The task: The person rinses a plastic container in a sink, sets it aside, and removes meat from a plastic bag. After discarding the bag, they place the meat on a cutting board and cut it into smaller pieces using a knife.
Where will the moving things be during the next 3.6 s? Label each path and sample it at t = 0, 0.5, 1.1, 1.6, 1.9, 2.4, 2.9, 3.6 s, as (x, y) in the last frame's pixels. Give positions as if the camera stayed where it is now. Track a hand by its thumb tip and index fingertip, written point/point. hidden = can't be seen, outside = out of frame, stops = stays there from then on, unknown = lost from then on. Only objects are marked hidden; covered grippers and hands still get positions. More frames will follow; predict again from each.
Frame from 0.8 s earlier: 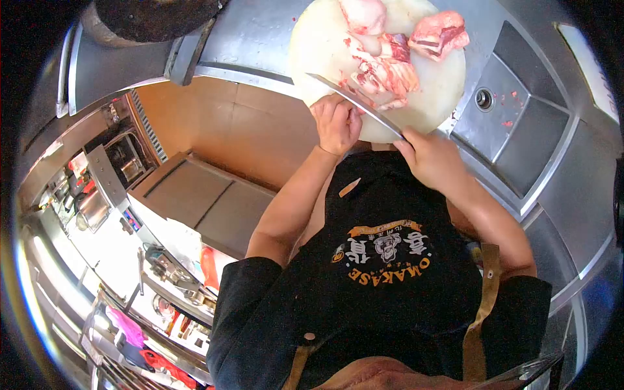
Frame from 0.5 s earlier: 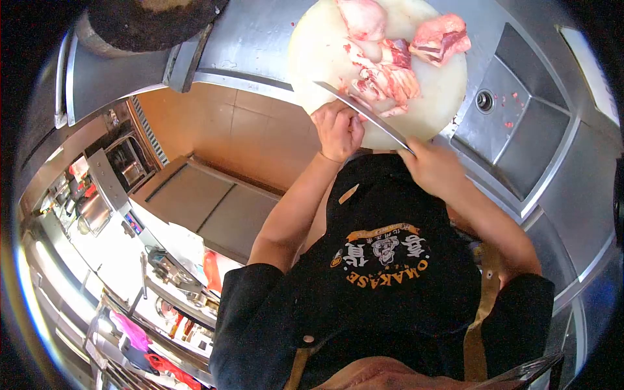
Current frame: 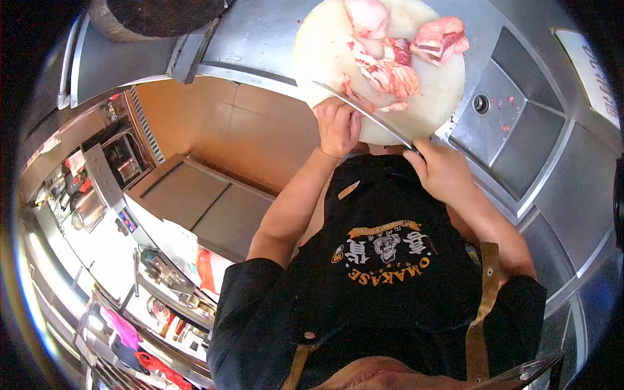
steel cleaver knife: (371, 115) (377, 119) (371, 116) (373, 115) (349, 66) (360, 112) (327, 83) (350, 105)
right hand: (408, 153)/(417, 147) (406, 156)/(414, 149) (408, 157)/(417, 148) (403, 148)/(411, 141) (368, 90)/(375, 84) (395, 149)/(404, 137) (361, 104)/(369, 98) (384, 139)/(396, 133)

